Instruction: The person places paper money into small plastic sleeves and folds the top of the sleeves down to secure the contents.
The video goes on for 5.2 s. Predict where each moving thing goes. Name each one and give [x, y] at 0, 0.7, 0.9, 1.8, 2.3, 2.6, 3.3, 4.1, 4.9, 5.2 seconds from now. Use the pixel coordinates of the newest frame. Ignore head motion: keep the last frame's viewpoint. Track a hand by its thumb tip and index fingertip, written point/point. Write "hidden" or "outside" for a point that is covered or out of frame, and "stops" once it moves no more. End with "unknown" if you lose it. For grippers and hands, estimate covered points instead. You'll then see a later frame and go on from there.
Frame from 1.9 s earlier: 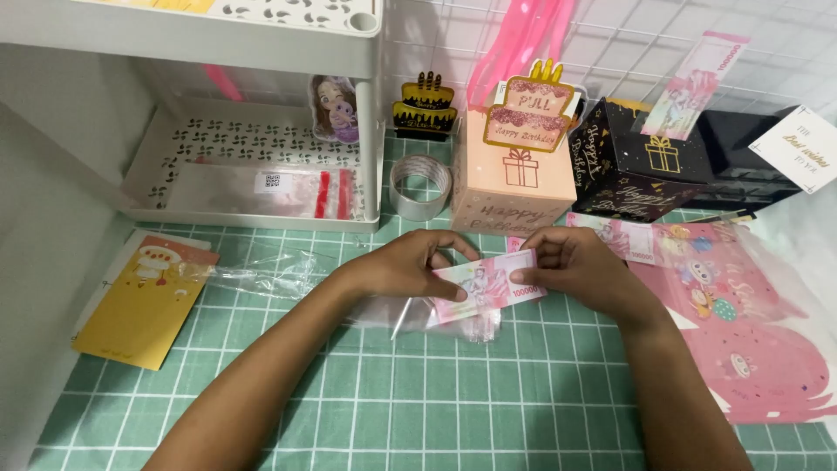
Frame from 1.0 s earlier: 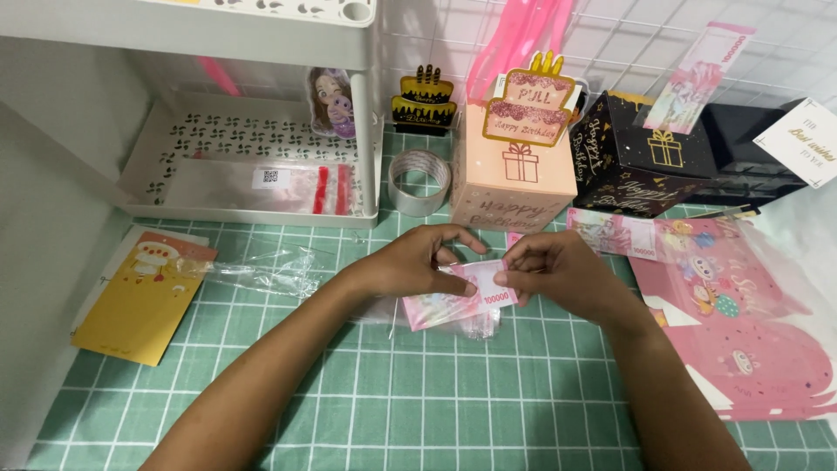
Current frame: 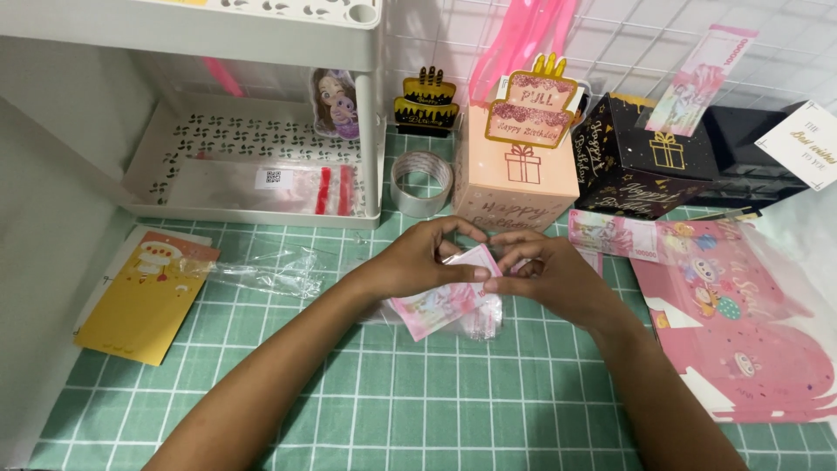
pink 100000 banknote: [446, 293] [448, 284] [455, 281] [454, 290] [512, 255] [598, 239] [612, 235] stops
clear plastic sleeve: [442, 294] [445, 287] [453, 283] [454, 290] [512, 255] [608, 237] [616, 236] stops
pink 100000 banknote: hidden hidden hidden hidden [562, 270] [562, 270] [562, 270] [562, 270] [532, 263] [520, 265]
left hand: [480, 275]/[481, 245] [478, 277]/[482, 248] [482, 281]/[485, 261] [483, 289]/[491, 267] [472, 260]/[477, 233] [466, 247]/[473, 231] [470, 278]/[470, 262] [454, 293]/[460, 273] stops
right hand: [484, 289]/[490, 274] [485, 272]/[491, 264] [496, 267]/[497, 260] [492, 270]/[495, 259] [556, 253]/[589, 195] [640, 242]/[687, 219] [651, 246]/[700, 210] [543, 288]/[535, 274] [529, 285]/[541, 278] [522, 289]/[537, 294]

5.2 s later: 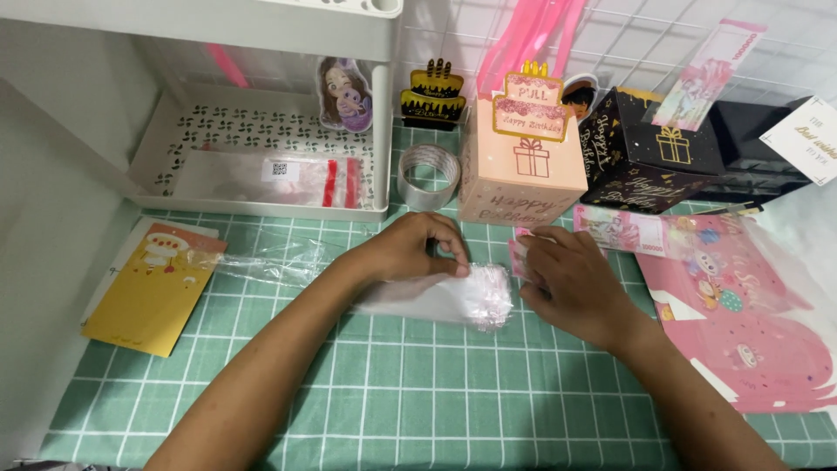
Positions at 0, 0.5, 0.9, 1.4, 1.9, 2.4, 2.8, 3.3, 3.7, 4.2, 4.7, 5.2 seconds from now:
pink 100000 banknote: [534, 255] [538, 269] [546, 270] [546, 276] [530, 299] [519, 294] [515, 296] [515, 281] [513, 277] [501, 280] [479, 287] [483, 284]
left hand: [461, 278]/[467, 269] [464, 272]/[468, 272] [464, 281]/[471, 277] [469, 278]/[473, 275] [469, 285]/[474, 275] [468, 288]/[472, 275] [472, 294]/[477, 282] [486, 289]/[485, 280] [479, 289]/[482, 279] [477, 290]/[484, 280] [489, 297]/[488, 280] [492, 293]/[496, 277]
right hand: [529, 281]/[544, 286] [520, 285]/[544, 270] [546, 280]/[535, 239] [536, 267]/[530, 267] [520, 291]/[518, 273] [506, 284]/[507, 267] [525, 303]/[520, 258] [530, 283]/[524, 248] [538, 272]/[536, 251] [543, 269]/[541, 263] [518, 284]/[512, 259] [515, 279]/[504, 269]

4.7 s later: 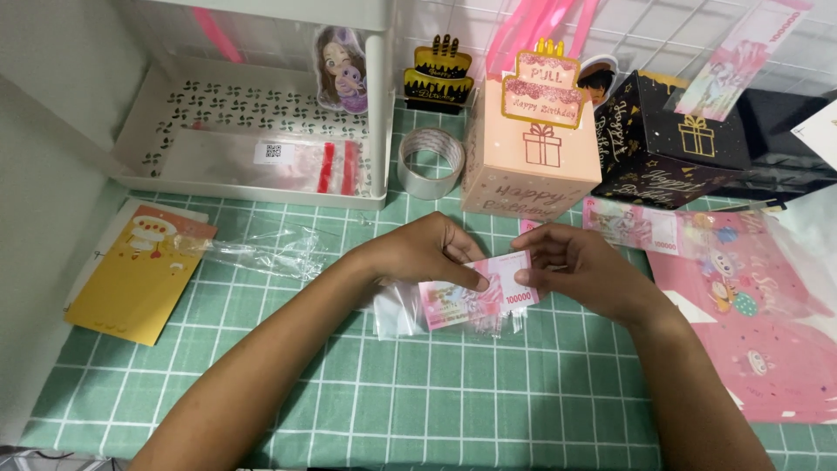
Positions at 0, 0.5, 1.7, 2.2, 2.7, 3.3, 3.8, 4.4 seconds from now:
pink 100000 banknote: [480, 290] [484, 288] [478, 286] [468, 290] [457, 295] [460, 296] [459, 298] [457, 303]
clear plastic sleeve: [434, 301] [439, 299] [442, 295] [446, 296] [448, 297] [452, 297] stops
left hand: [491, 297]/[491, 277] [495, 293]/[499, 275] [489, 280]/[491, 274] [490, 285]/[494, 276] stops
right hand: [523, 281]/[517, 254] [520, 277]/[508, 266] [528, 276]/[517, 260] [521, 286]/[520, 266] [511, 296]/[503, 269] [535, 286]/[517, 268] [523, 292]/[511, 273] [524, 296]/[517, 274]

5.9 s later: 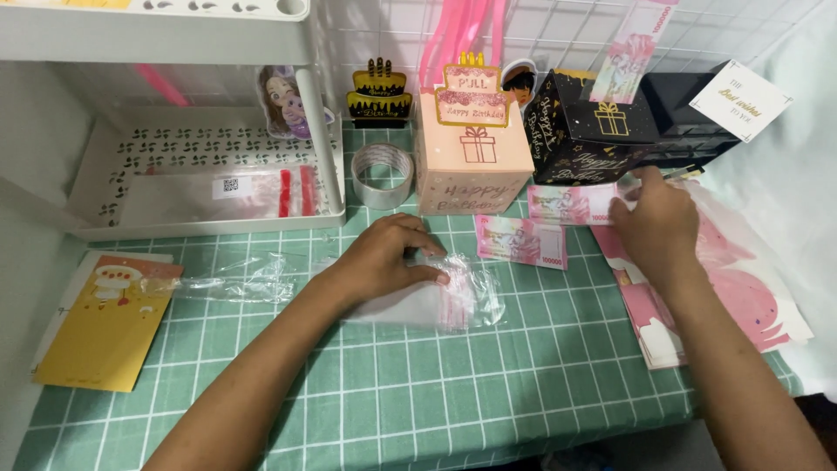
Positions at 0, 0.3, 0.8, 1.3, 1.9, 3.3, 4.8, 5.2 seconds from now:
pink 100000 banknote: [521, 242] [521, 242] [521, 242] [521, 242] [516, 239] [499, 248] [520, 252] [511, 268]
clear plastic sleeve: [408, 296] [408, 296] [408, 296] [409, 295] [410, 296] [392, 284] stops
left hand: [445, 284]/[446, 257] [438, 276]/[442, 262] [438, 274]/[441, 265] [437, 270]/[441, 265] [441, 276]/[443, 268] [415, 223]/[425, 222] [427, 247]/[441, 244] [426, 255]/[436, 252]
right hand: [617, 200]/[631, 184] [573, 224]/[563, 202] [565, 231]/[561, 227] [511, 260]/[514, 243] [520, 271]/[509, 214] [493, 264]/[488, 244] [498, 286]/[506, 291] [492, 299]/[510, 281]

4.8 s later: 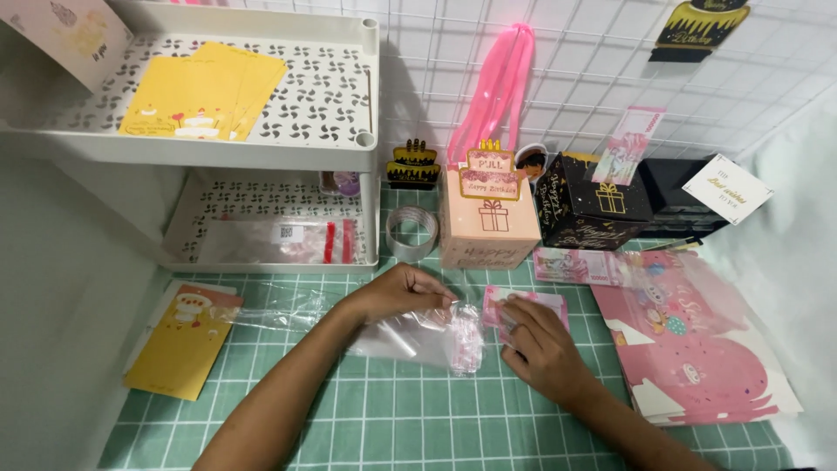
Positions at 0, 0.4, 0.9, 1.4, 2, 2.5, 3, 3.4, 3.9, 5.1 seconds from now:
pink 100000 banknote: [524, 311] [517, 323] [520, 317] [502, 268] [524, 260] [528, 244] [523, 238] [517, 262] [505, 263] [461, 260]
clear plastic sleeve: [412, 332] [411, 333] [410, 334] [409, 334] [405, 308] [418, 268] [416, 263] [421, 268] [432, 271] [441, 265]
left hand: [447, 301]/[458, 299] [445, 308]/[454, 306] [445, 307]/[455, 303] [445, 306]/[450, 303] [450, 289]/[459, 284] [467, 261]/[474, 261] [459, 257]/[470, 254] [464, 269]/[473, 268] [470, 273]/[475, 271] [481, 267]/[469, 264]
right hand: [505, 338]/[511, 343] [499, 349]/[516, 335] [513, 328]/[508, 318] [501, 252]/[501, 260] [515, 249]/[515, 240] [528, 240]/[529, 222] [531, 231]/[542, 216] [518, 257]/[532, 238] [513, 271]/[515, 250] [498, 260]/[503, 256]

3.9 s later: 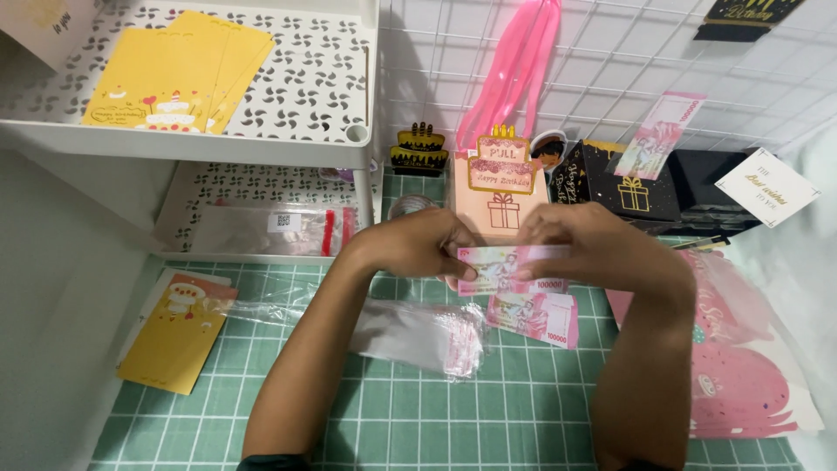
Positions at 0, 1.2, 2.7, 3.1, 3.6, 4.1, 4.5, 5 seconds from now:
pink 100000 banknote: [511, 270] [463, 264] [432, 277] [434, 275] [547, 264] [585, 267] [577, 269] [577, 269]
clear plastic sleeve: [432, 275] [441, 269] [432, 277] [434, 275] [553, 263] [591, 267] [584, 270] [584, 270]
left hand: [473, 277]/[479, 275] [485, 271]/[473, 267] [487, 276]/[494, 259] [487, 275]/[489, 226] [476, 277]/[481, 268] [442, 303]/[447, 305] [447, 315]/[450, 314] [455, 321]/[454, 310]
right hand: [519, 278]/[523, 254] [504, 265]/[510, 260] [486, 270]/[489, 256] [481, 263]/[472, 220] [599, 242]/[598, 257] [633, 263]/[654, 256] [516, 346]/[525, 311] [523, 342]/[517, 330]

